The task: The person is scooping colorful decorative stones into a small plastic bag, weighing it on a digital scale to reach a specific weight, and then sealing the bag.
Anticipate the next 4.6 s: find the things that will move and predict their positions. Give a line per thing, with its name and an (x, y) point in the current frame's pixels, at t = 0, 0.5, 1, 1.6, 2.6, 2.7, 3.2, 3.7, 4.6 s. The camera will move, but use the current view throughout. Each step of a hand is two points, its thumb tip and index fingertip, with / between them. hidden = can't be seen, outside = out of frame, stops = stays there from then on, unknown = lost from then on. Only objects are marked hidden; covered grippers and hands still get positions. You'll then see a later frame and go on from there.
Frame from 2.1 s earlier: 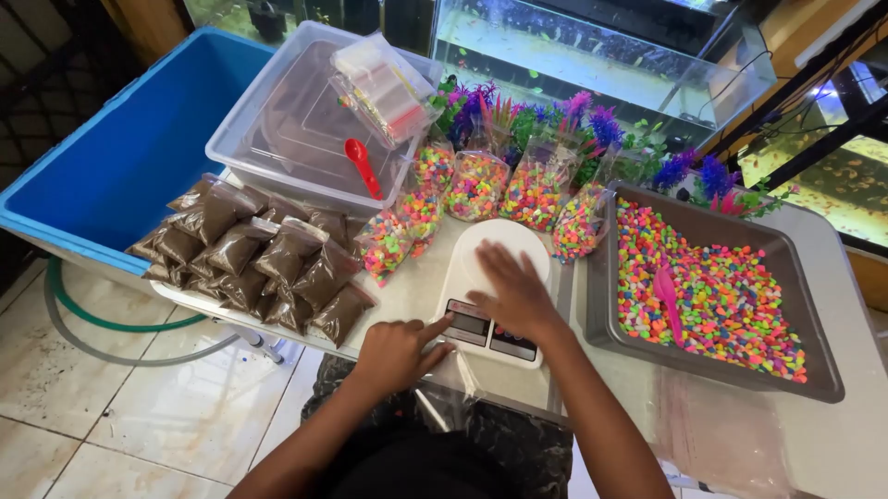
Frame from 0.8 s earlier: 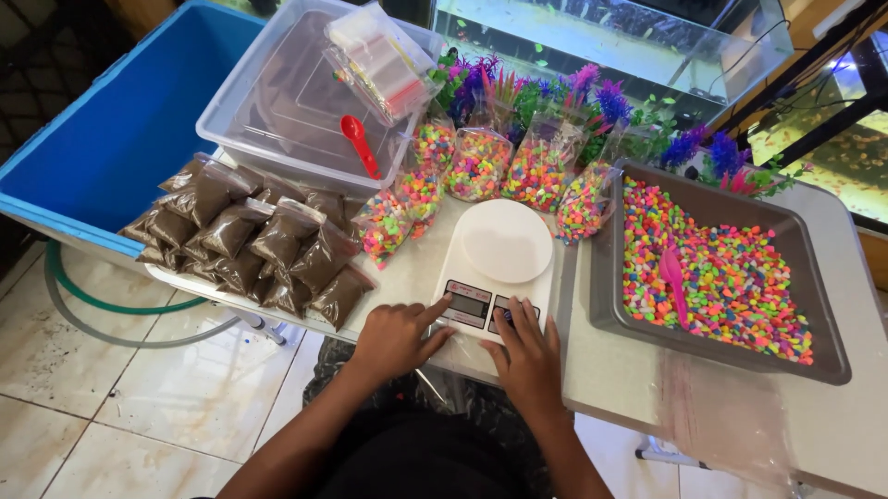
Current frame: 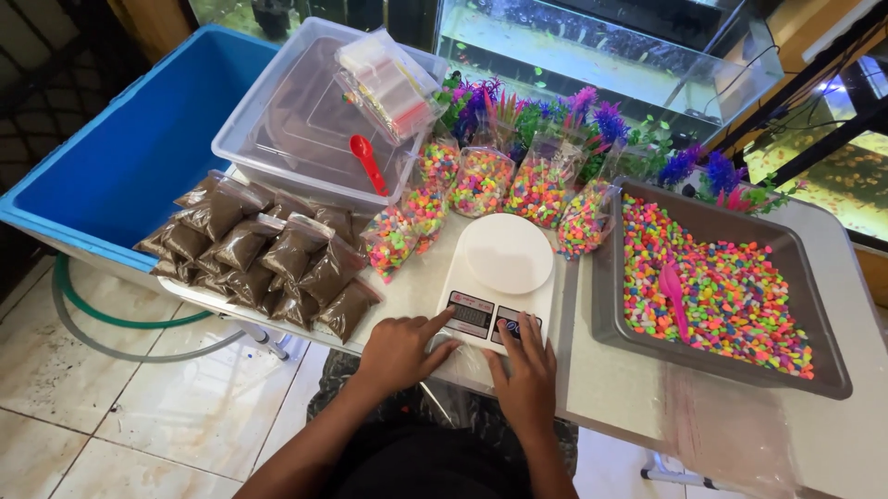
small clear plastic bag: (451, 387) (451, 387) (451, 387) (447, 393) (450, 403) (450, 403) (492, 421) (493, 424) (503, 356)
left hand: (456, 344)/(451, 310) (450, 340)/(446, 317) (450, 339)/(445, 318) (440, 359)/(437, 359) (445, 390)/(465, 366) (441, 384)/(468, 376) (486, 415)/(511, 419) (487, 405)/(503, 412) (486, 385)/(488, 381)
right hand: (486, 353)/(500, 323) (486, 353)/(501, 325) (486, 353)/(501, 324) (449, 406)/(466, 358) (461, 418)/(459, 386) (471, 425)/(459, 389) (478, 428)/(499, 431) (513, 410)/(520, 407) (508, 383)/(518, 374)

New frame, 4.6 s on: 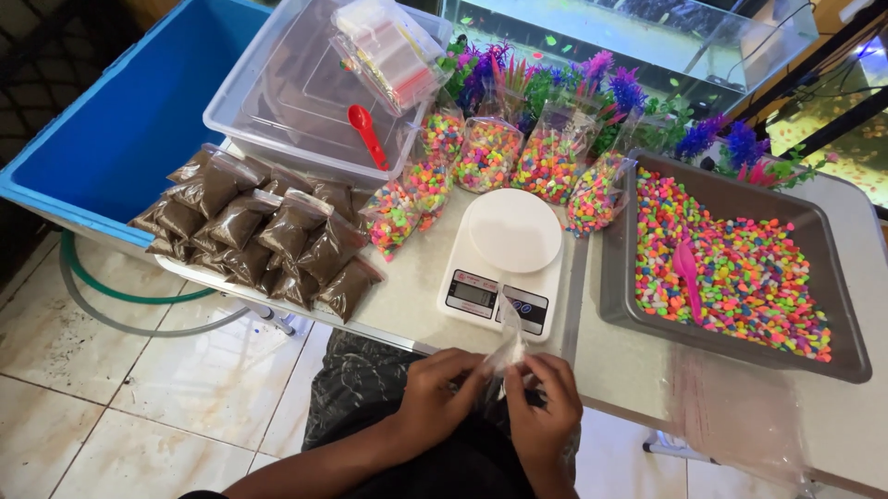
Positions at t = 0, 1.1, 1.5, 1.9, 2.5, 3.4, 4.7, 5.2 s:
small clear plastic bag: (506, 340) (507, 328) (503, 319) (501, 323) (509, 327) (507, 337) (509, 391) (501, 376)
left hand: (489, 368)/(491, 364) (490, 353)/(488, 346) (495, 370)/(500, 368) (492, 372)/(494, 378) (490, 377)/(476, 343) (486, 369)/(494, 359) (497, 386)/(501, 375) (491, 379)/(490, 374)
right hand: (512, 366)/(522, 356) (503, 392)/(506, 386) (511, 371)/(518, 359) (519, 365)/(525, 352) (504, 364)/(543, 344) (503, 365)/(516, 356) (527, 396)/(530, 384) (535, 385)/(524, 389)

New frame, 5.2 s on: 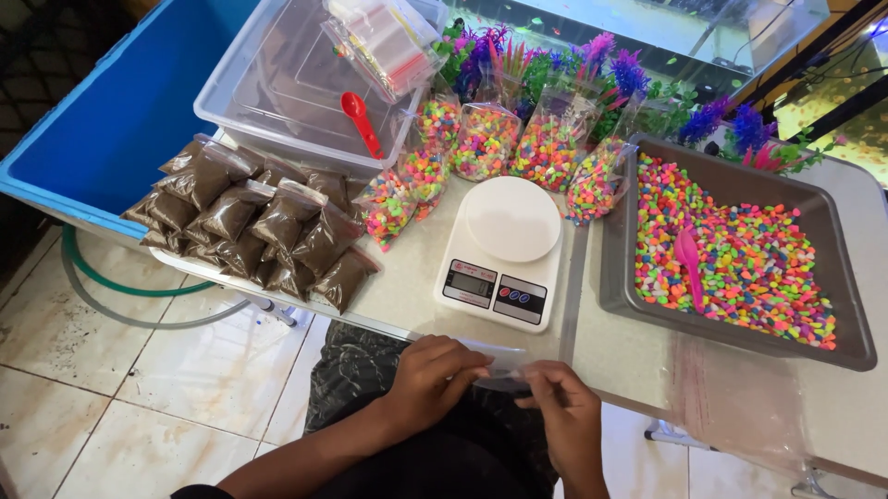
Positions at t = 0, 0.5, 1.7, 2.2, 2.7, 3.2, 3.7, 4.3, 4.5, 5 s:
small clear plastic bag: (499, 366) (497, 360) (484, 340) (492, 338) (502, 298) (503, 274) (490, 267) (505, 253) (505, 246) (508, 244)
left hand: (488, 369)/(487, 364) (487, 377)/(477, 344) (475, 376)/(486, 345) (459, 341)/(475, 330) (458, 314)/(476, 309) (461, 300)/(470, 277) (454, 279)/(468, 261) (470, 280)/(500, 252) (472, 278)/(506, 244) (471, 268)/(501, 225)
right hand: (534, 374)/(523, 378) (546, 358)/(528, 357) (497, 345)/(499, 345) (512, 332)/(516, 331) (483, 315)/(535, 298) (506, 305)/(519, 309) (515, 292)/(530, 289) (517, 290)/(505, 283) (524, 286)/(525, 254) (522, 278)/(527, 243)

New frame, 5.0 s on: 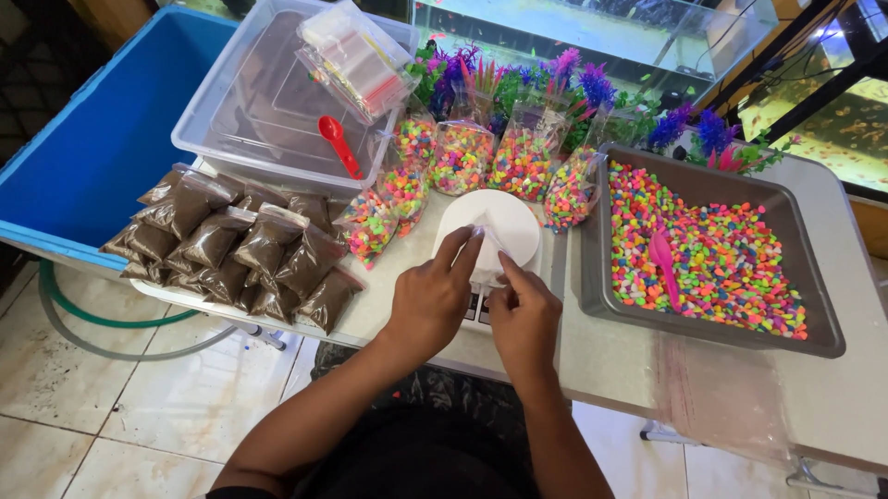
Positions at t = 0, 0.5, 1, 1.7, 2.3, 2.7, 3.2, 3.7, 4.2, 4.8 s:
small clear plastic bag: (487, 252) (498, 238) (501, 236) (503, 236) (501, 235) (507, 236) (514, 235) (522, 240) (516, 239) (507, 226)
pink plastic scoop: (663, 259) (663, 259) (663, 257) (694, 276) (673, 290) (668, 286) (670, 265) (569, 215) (548, 201) (557, 229)
left hand: (452, 278)/(478, 235) (472, 267)/(503, 233) (468, 245)/(496, 220) (469, 238)/(493, 210) (477, 243)/(490, 212) (481, 237)/(494, 206) (490, 226)/(505, 207) (509, 223)/(519, 211) (509, 217)/(516, 197) (492, 204)/(503, 183)
right hand: (503, 285)/(506, 251) (503, 281)/(504, 240) (643, 261)/(665, 252) (713, 268)/(725, 305) (655, 295)/(673, 286) (652, 286)/(655, 280) (673, 272)/(671, 262) (572, 223)/(570, 211) (558, 217)/(566, 201) (527, 247)/(546, 254)

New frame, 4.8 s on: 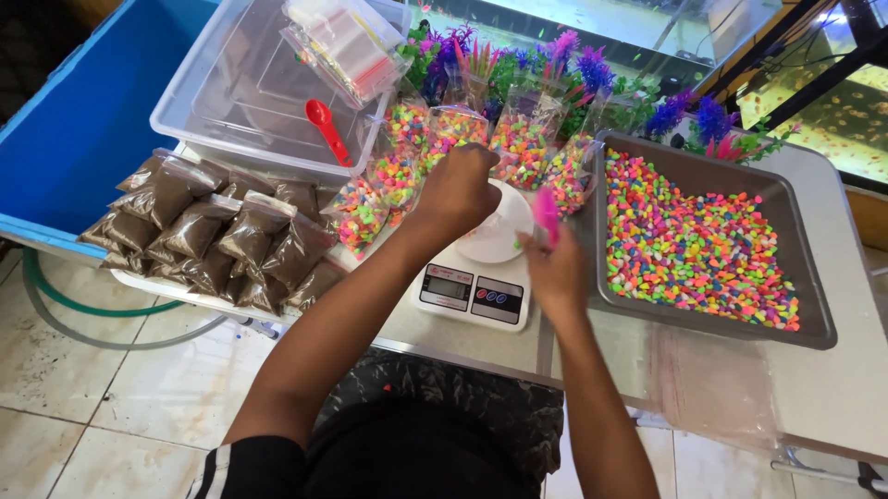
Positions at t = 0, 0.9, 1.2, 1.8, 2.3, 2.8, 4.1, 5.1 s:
small clear plastic bag: (497, 215) (503, 204) (502, 205) (513, 206) (519, 217) (494, 231) stops
pink plastic scoop: (548, 218) (583, 195) (536, 183) (557, 164) (568, 171) (672, 205) (704, 280) (668, 275)
left hand: (482, 192)/(494, 171) (486, 198)/(505, 175) (488, 195)/(509, 173) (505, 230)/(511, 207) (525, 218)/(512, 199) (524, 223)/(520, 197) (432, 270)/(428, 259) (429, 270)/(423, 257)
right hand: (517, 236)/(537, 243) (532, 202)/(540, 215) (512, 211)/(540, 211) (537, 194)/(557, 202) (541, 196)/(568, 204) (647, 218)/(681, 253) (708, 279)/(734, 304) (658, 267)/(690, 290)

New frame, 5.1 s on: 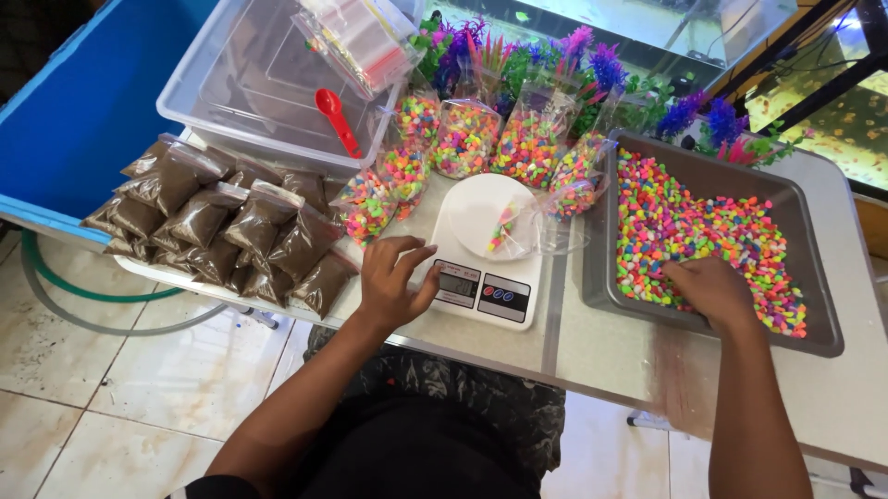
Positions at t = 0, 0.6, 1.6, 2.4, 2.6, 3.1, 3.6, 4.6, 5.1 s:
pink plastic scoop: (676, 276) (669, 261) (533, 203) (698, 233) (741, 272) (727, 270) (724, 268) (700, 270) (688, 271)
right hand: (666, 268)/(698, 291) (685, 264)/(719, 283) (533, 207)/(556, 215) (687, 228)/(730, 267) (756, 276)/(763, 288) (740, 291)/(740, 278) (728, 280)/(720, 275) (686, 268)/(689, 280) (686, 262)/(675, 251)

